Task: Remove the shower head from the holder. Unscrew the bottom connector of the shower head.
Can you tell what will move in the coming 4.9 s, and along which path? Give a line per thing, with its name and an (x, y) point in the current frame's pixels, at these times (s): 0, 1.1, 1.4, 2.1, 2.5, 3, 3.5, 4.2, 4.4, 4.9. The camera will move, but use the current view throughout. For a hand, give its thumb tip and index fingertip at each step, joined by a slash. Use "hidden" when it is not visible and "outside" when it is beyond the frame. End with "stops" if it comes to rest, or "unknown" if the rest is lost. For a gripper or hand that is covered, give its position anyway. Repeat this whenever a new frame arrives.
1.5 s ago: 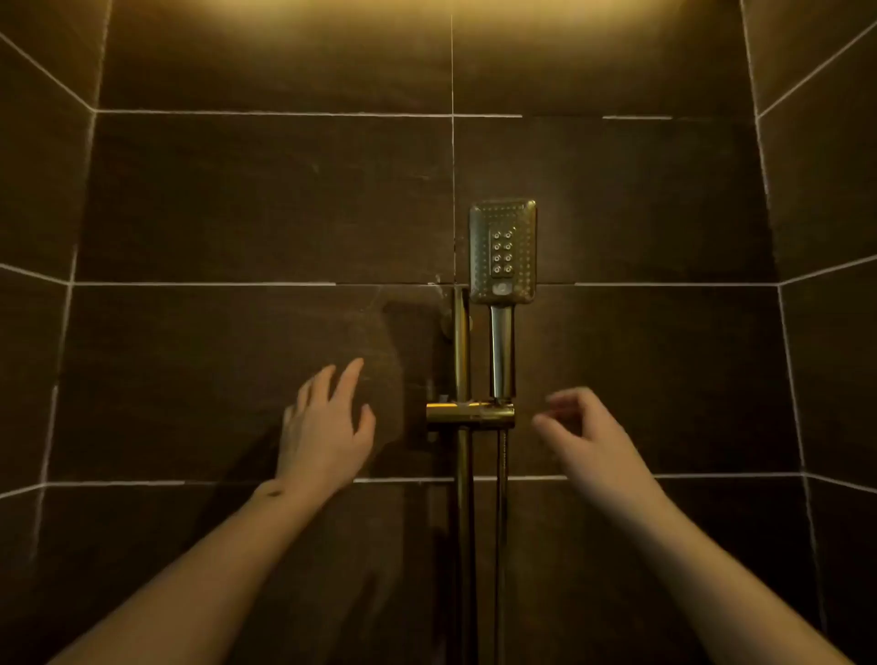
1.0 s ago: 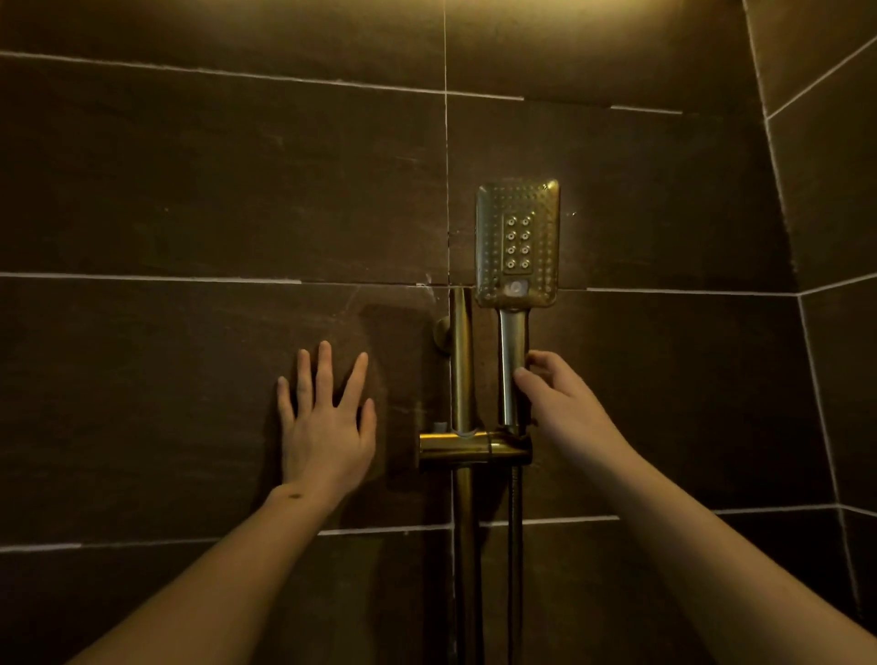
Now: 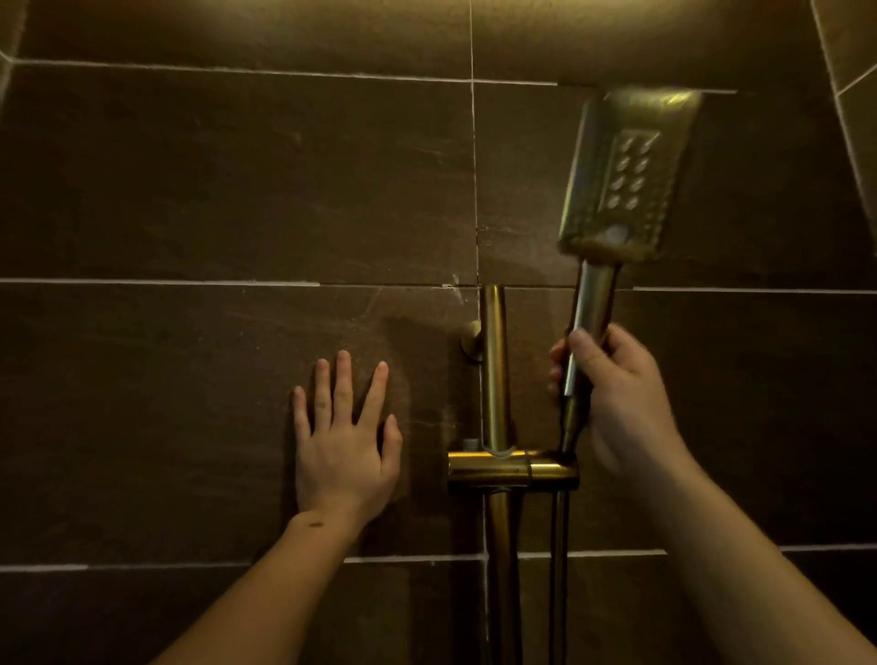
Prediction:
rectangular metal shower head: (615, 236) outside outside outside outside outside outside outside outside outside
flexible metal shower hose: (559, 562) outside outside hidden hidden hidden hidden hidden hidden hidden
left hand: (388, 417)/(376, 363) (345, 618)/(335, 544) outside outside outside outside outside outside outside outside
right hand: (575, 334)/(557, 338) outside outside outside unknown

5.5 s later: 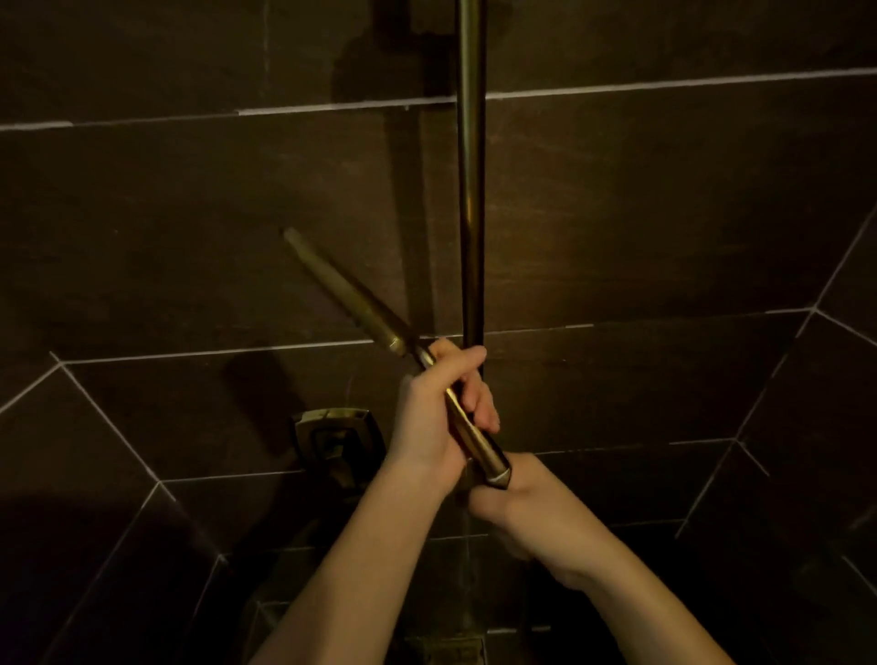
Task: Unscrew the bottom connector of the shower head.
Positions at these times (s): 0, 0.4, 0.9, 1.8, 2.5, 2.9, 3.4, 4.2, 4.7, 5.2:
rectangular metal shower head: (382, 328) (431, 303) (496, 265) (394, 265) (432, 248) (447, 245) (391, 266) (494, 250) (509, 264) (400, 268)
flexible metal shower hose: (509, 595) (512, 598) (513, 591) (530, 556) (504, 602) (512, 609) (510, 627) (510, 602) (507, 598) (516, 556)
left hand: (484, 355)/(462, 381) (489, 334)/(467, 385) (525, 314)/(507, 355) (497, 287)/(471, 312) (465, 287)/(480, 291) (511, 297)/(503, 331) (493, 327)/(564, 286) (466, 301)/(529, 307) (534, 346)/(542, 305) (468, 283)/(477, 305)
right hand: (467, 503)/(472, 499) (461, 503)/(476, 504) (449, 509)/(464, 501) (468, 458)/(483, 458) (436, 486)/(489, 474) (446, 487)/(488, 468) (440, 538)/(495, 496) (457, 501)/(498, 477) (448, 509)/(498, 483) (462, 461)/(479, 455)

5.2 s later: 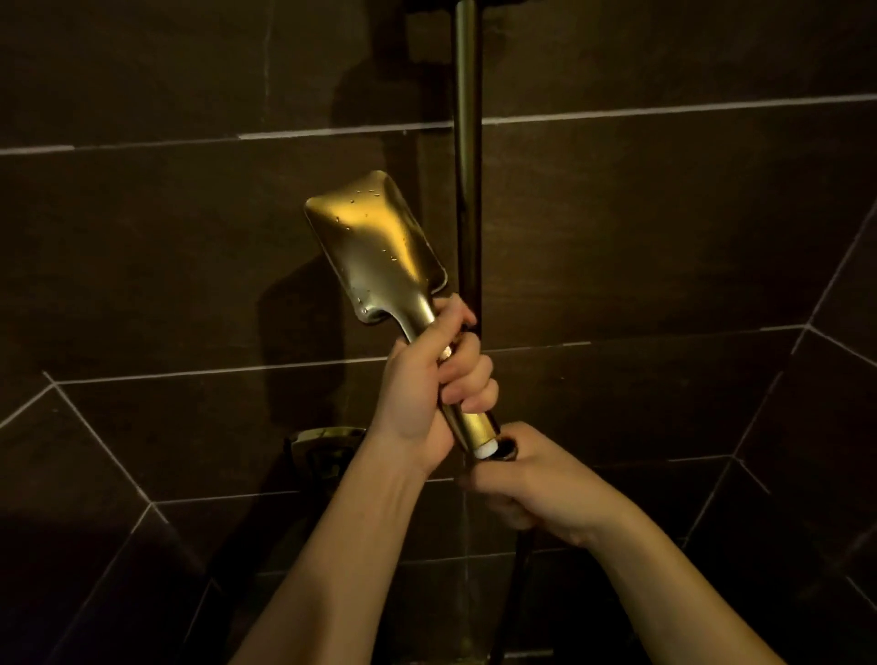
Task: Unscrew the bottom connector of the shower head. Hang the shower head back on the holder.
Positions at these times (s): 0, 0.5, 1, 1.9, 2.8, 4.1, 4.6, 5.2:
rectangular metal shower head: (399, 291) (388, 241) (368, 144) outside (380, 36) (393, 96) (563, 339) outside
flexible metal shower hose: (517, 583) (595, 400) (592, 183) (520, 119) (528, 157) (524, 249) (600, 652) (600, 652)
left hand: (466, 305)/(475, 327) (443, 273)/(465, 298) (448, 207)/(431, 195) (442, 50)/(426, 54) (451, 102)/(436, 100) (474, 158)/(455, 182) (618, 399)/(598, 423) outside
right hand: (461, 483)/(478, 478) (545, 265)/(582, 279) outside outside outside (526, 48)/(513, 52) (677, 346)/(680, 320) outside

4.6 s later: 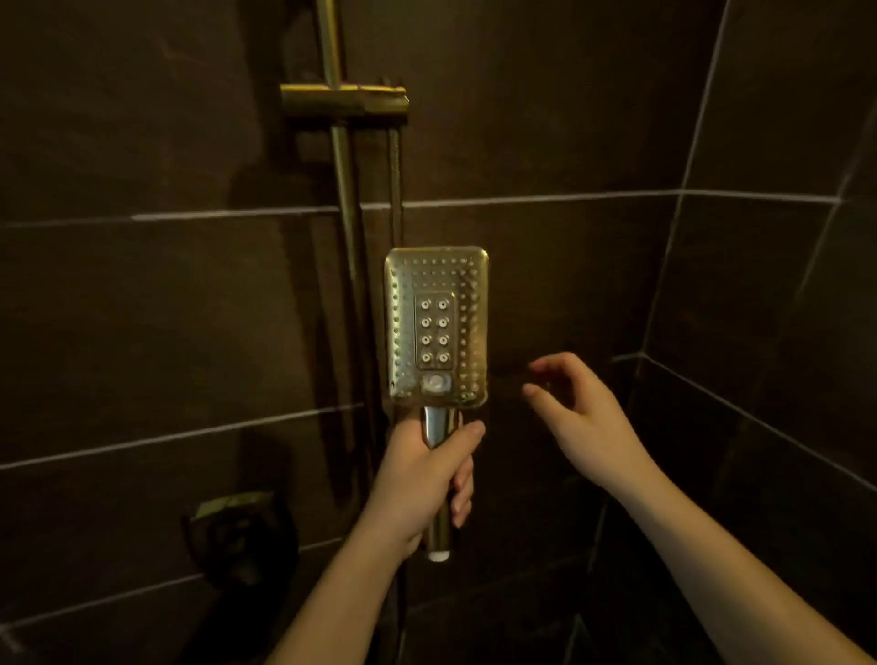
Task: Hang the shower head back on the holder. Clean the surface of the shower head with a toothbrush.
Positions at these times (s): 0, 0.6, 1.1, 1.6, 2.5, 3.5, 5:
rectangular metal shower head: (436, 383) outside outside outside outside outside outside
left hand: (482, 427)/(468, 449) outside outside outside outside outside outside
right hand: (523, 380)/(525, 359) outside outside outside outside outside outside

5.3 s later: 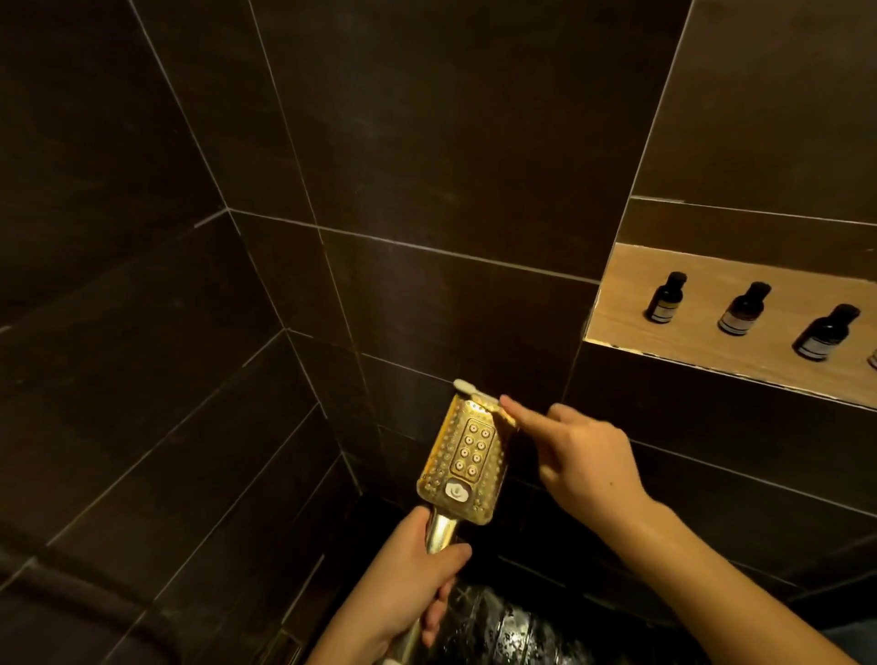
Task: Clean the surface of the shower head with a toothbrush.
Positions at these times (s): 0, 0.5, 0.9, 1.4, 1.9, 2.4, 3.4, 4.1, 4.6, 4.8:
rectangular metal shower head: (456, 491) (449, 480) (450, 478) (451, 479) (426, 464) (426, 457) (395, 441) (398, 445) stops
white toothbrush: (508, 409) (482, 466) (485, 473) (492, 435) (466, 456) (445, 487) (438, 466) (473, 454) (474, 457) (475, 479)
left hand: (469, 545)/(462, 522) (470, 541)/(457, 529) (471, 536)/(457, 522) (470, 541)/(454, 527) (453, 523)/(443, 511) (440, 494)/(432, 471) (427, 465)/(427, 459) (417, 471)/(428, 464) (420, 472)/(431, 467) (419, 472)/(434, 470)
right hand: (533, 452)/(499, 388) (514, 501)/(475, 446) (523, 518)/(478, 458) (526, 470)/(483, 419) (498, 493)/(455, 439) (494, 529)/(443, 472) (468, 528)/(438, 452) (512, 525)/(472, 449) (511, 525)/(473, 450) (516, 549)/(476, 465)

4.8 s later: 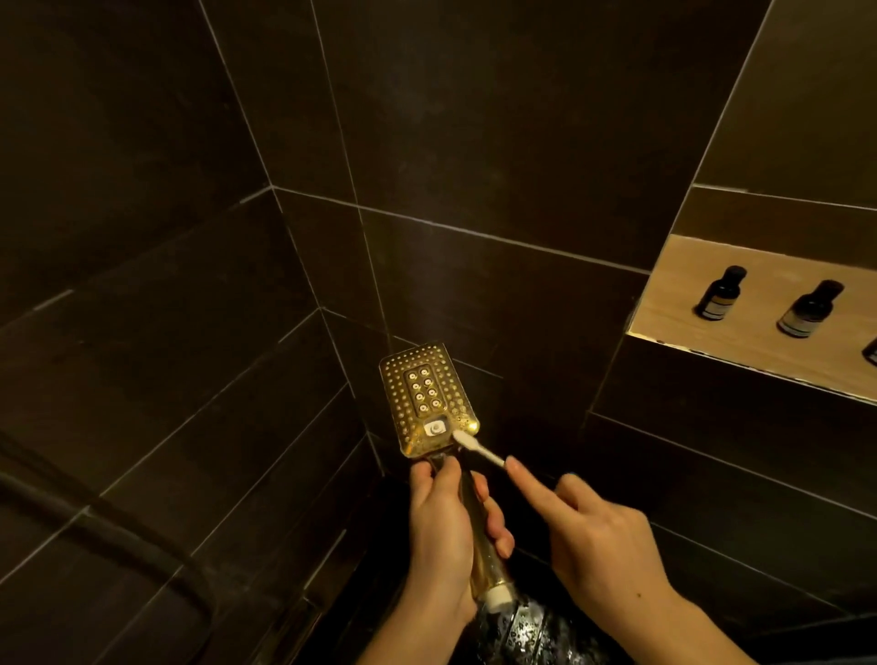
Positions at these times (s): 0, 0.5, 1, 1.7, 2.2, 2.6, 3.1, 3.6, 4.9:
rectangular metal shower head: (436, 428) (455, 427) (440, 438) (448, 443) (445, 449) (449, 448) (476, 458) (478, 450) (444, 443)
white toothbrush: (508, 466) (532, 427) (541, 433) (541, 395) (534, 445) (566, 424) (599, 362) (549, 385) (568, 355)
left hand: (453, 455)/(467, 454) (465, 457)/(473, 460) (446, 469)/(455, 477) (453, 482)/(456, 490) (447, 476)/(459, 472) (452, 478)/(464, 459) (474, 485)/(487, 454) (474, 475)/(485, 447) (447, 475)/(457, 480)
right hand: (547, 539)/(511, 452) (566, 480)/(531, 417) (581, 475)/(540, 419) (585, 425)/(534, 373) (580, 465)/(532, 429) (606, 452)/(564, 413) (638, 400)/(603, 339) (591, 428)/(550, 365) (606, 420)/(578, 336)

